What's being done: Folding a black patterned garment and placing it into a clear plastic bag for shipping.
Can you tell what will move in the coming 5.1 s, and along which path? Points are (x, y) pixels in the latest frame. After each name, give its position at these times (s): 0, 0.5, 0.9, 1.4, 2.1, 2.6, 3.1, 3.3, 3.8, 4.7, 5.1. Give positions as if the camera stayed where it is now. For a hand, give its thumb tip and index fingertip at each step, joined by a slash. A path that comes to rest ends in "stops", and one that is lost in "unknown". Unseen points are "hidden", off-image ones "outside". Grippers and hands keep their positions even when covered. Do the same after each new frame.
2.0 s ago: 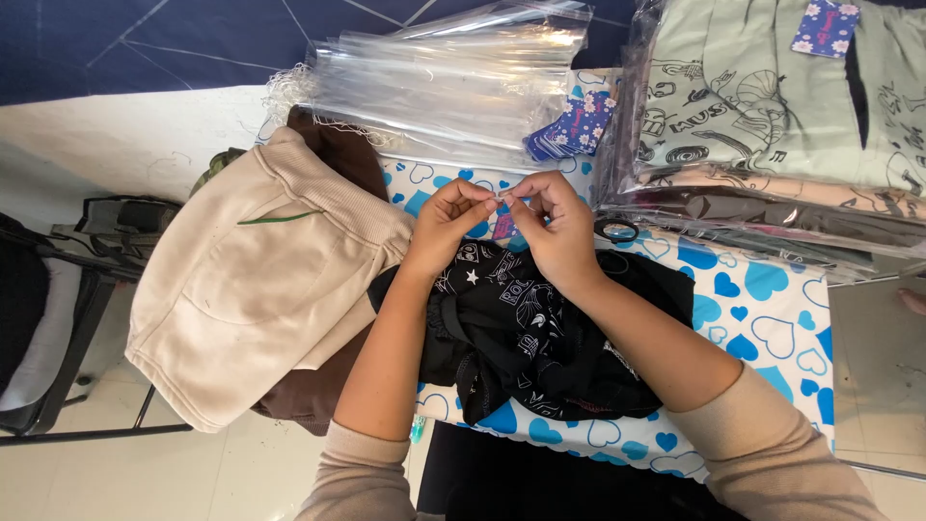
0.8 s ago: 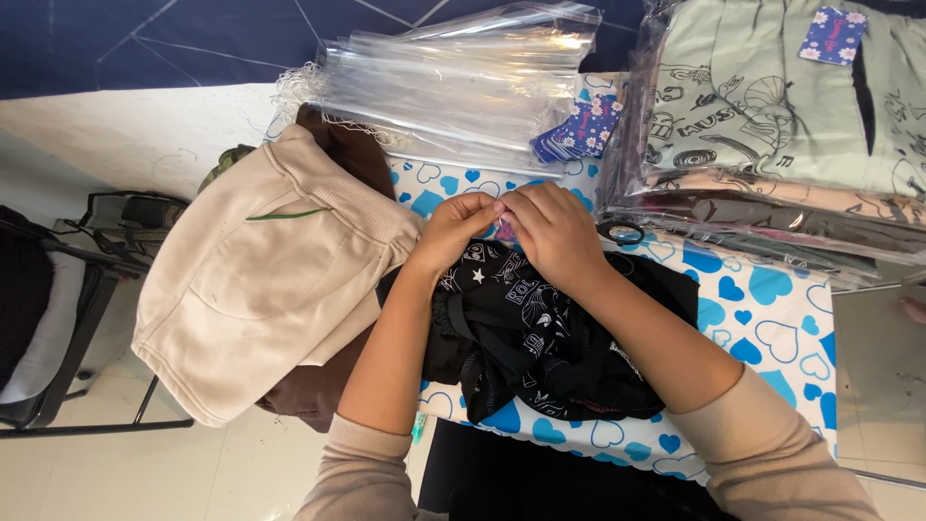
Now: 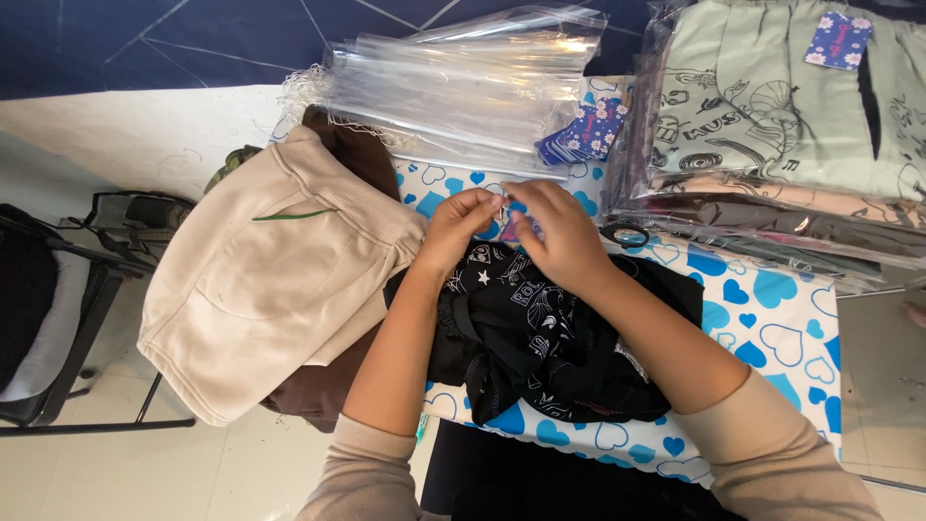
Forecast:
black patterned pants: (547, 339) (547, 339) (547, 339) (558, 333) (483, 308) (365, 364) (491, 332) (516, 355) (388, 424) (517, 512) outside
purple floral hang tag: (514, 226) (519, 228) (511, 218) (696, 302) (771, 357) stops
left hand: (500, 198)/(502, 212) (521, 212)/(521, 196) (527, 220)/(533, 207) (502, 294)/(456, 257) (305, 254)/(317, 232) (115, 277)/(162, 272) (463, 422)/(474, 400) (410, 327)/(410, 285) (290, 304)/(343, 301) outside outside
right hand: (516, 212)/(502, 189) (524, 194)/(518, 190) (557, 182)/(546, 175) (683, 266)/(662, 261) (626, 333)/(613, 327) (633, 348)/(644, 312) (561, 280)/(539, 215) (575, 310)/(545, 266) (634, 284)/(594, 300) (692, 363)/(649, 356) (653, 413)/(743, 417)

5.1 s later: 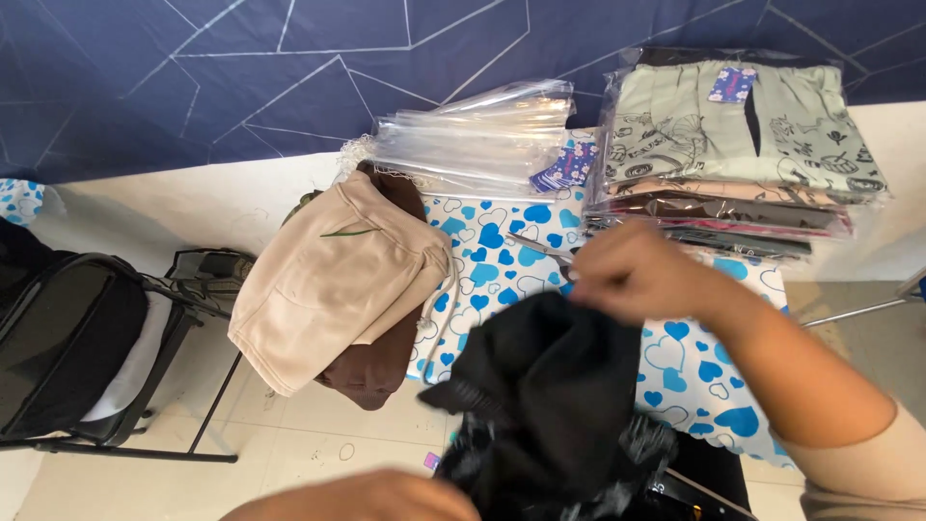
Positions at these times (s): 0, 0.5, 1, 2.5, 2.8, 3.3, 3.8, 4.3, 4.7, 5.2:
black patterned pants: (547, 405) (476, 384) (476, 331) (542, 397) (510, 334) (451, 301) (485, 296) (508, 248) (463, 157) (496, 355)
left hand: outside (396, 391)/(381, 316) (428, 401)/(356, 277) (445, 362)/(473, 353) (416, 324)/(414, 312) (246, 249)/(180, 216) (225, 247)/(159, 240) (324, 136)/(275, 104) (230, 155)/(231, 150) (359, 484)/(398, 485)
right hand: (565, 291)/(622, 293) (581, 462)/(624, 454) (599, 318)/(589, 288) (409, 269)/(513, 239) (561, 277)/(576, 261) (755, 183)/(703, 174) (718, 149)/(748, 134) (663, 48)/outside (633, 76)/outside (608, 519)/(569, 501)

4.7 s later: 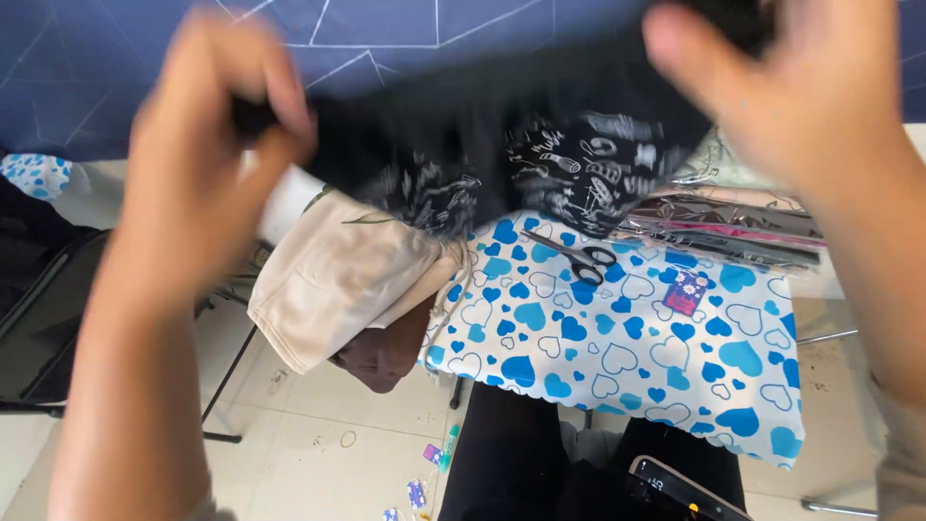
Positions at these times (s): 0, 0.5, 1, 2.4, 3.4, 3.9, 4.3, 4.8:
black patterned pants: (499, 145) (509, 341) (518, 343) (515, 307) (531, 277) (534, 301) (532, 288) (532, 288)
left hand: (283, 132)/(289, 126) (374, 457)/(411, 458) (393, 445)/(418, 445) (419, 212)/(417, 207) (448, 276)/(420, 258) (464, 335)/(434, 309) (545, 340)/(501, 274) (515, 330)/(477, 293)
right hand: (666, 76)/outside (612, 502)/(574, 484) (645, 495)/(660, 519) (521, 358)/(507, 318) (609, 268)/(626, 259) (611, 300)/(628, 260) (544, 326)/(556, 276) (567, 306)/(586, 273)

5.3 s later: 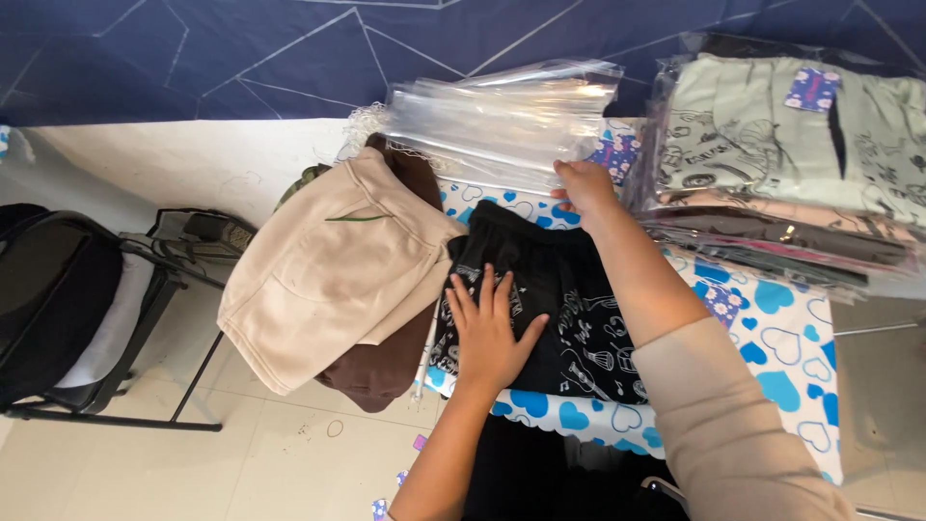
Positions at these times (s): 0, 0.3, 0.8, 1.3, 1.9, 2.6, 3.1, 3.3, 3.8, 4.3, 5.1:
clear plastic bag: (492, 130) (492, 130) (495, 125) (481, 136) (508, 131) (402, 202) (374, 261) (306, 280) (344, 265) (359, 253) (358, 257)
clear plastic bag: hidden hidden hidden hidden (515, 106) (458, 113) (474, 158) (519, 60) (554, 60) (585, 50) (518, 127)
left hand: (548, 319)/(507, 275) (547, 315)/(509, 273) (547, 312)/(509, 273) (547, 312)/(510, 273) (536, 307)/(502, 268) (416, 249)/(420, 240) (381, 320)/(357, 307) (331, 341)/(320, 325) (376, 336)/(329, 316) (388, 327)/(322, 296) (504, 350)/(502, 322)
right hand: (555, 162)/(568, 167) (548, 149)/(551, 148) (563, 141)/(563, 134) (543, 157)/(560, 143) (590, 20)/(588, 10) (461, 297)/(428, 257) (518, 200)/(514, 188) (603, 93)/(577, 83) (570, 150)/(588, 109) (634, 89)/(630, 23) (620, 146)/(605, 123)

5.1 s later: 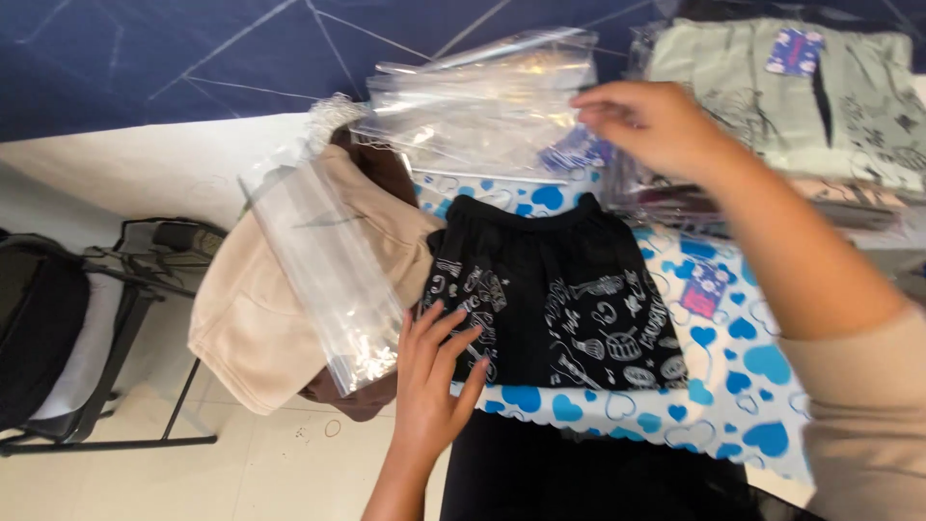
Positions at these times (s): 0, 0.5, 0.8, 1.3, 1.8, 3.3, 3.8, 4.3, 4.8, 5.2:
black patterned pants: (550, 297) (550, 297) (550, 297) (550, 297) (535, 303) (538, 307) (542, 317) stops
purple floral hang tag: (705, 289) (705, 289) (694, 289) (712, 307) (562, 289) (545, 262) (524, 282) (518, 287) stops
clear plastic bag: (327, 272) (327, 272) (327, 272) (327, 272) (327, 272) (327, 272) (327, 272) (303, 275) (314, 285) (300, 287)
left hand: (484, 357)/(480, 329) (558, 305)/(558, 283) (522, 260)/(523, 240) (529, 226)/(516, 211) (525, 216)/(516, 211) (522, 212)/(528, 207) (511, 252)/(502, 214) (357, 344)/(303, 317) (318, 343)/(313, 355) (301, 341)/(306, 347)
right hand: (590, 131)/(573, 106) (708, 298)/(732, 257) (671, 272)/(671, 251) (720, 265)/(710, 252) (544, 200)/(545, 198) (558, 249)/(548, 230) (530, 265)/(525, 252) (371, 297)/(342, 286) (344, 351)/(353, 318) (388, 382)/(384, 363)

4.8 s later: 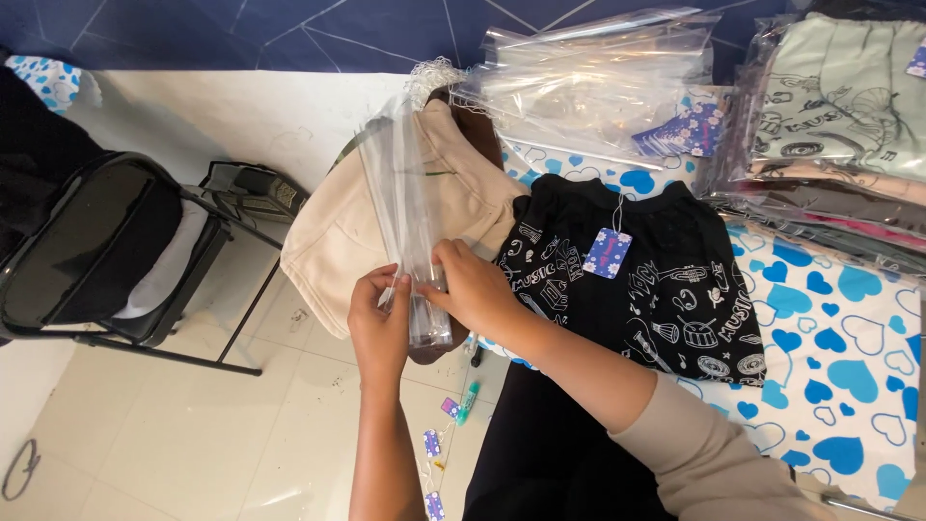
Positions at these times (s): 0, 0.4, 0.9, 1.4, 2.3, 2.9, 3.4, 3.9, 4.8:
clear plastic bag: (408, 224) (396, 223) (397, 230) (406, 242) (437, 257) (449, 251) (403, 286) (274, 140) (436, 200)
left hand: (407, 276)/(399, 286) (390, 272)/(393, 279) (398, 268)/(397, 273) (364, 300)/(368, 296) (376, 334)/(361, 316) (466, 279)/(409, 226) (393, 249)/(392, 240) (343, 251)/(335, 204) (423, 314)/(431, 288)
right hand: (424, 291)/(437, 262) (461, 326)/(463, 307) (466, 316)/(462, 305) (532, 271)/(532, 268) (471, 205)/(472, 209) (493, 241)/(489, 238) (556, 212)/(542, 219) (378, 301)/(353, 281) (465, 331)/(446, 308)

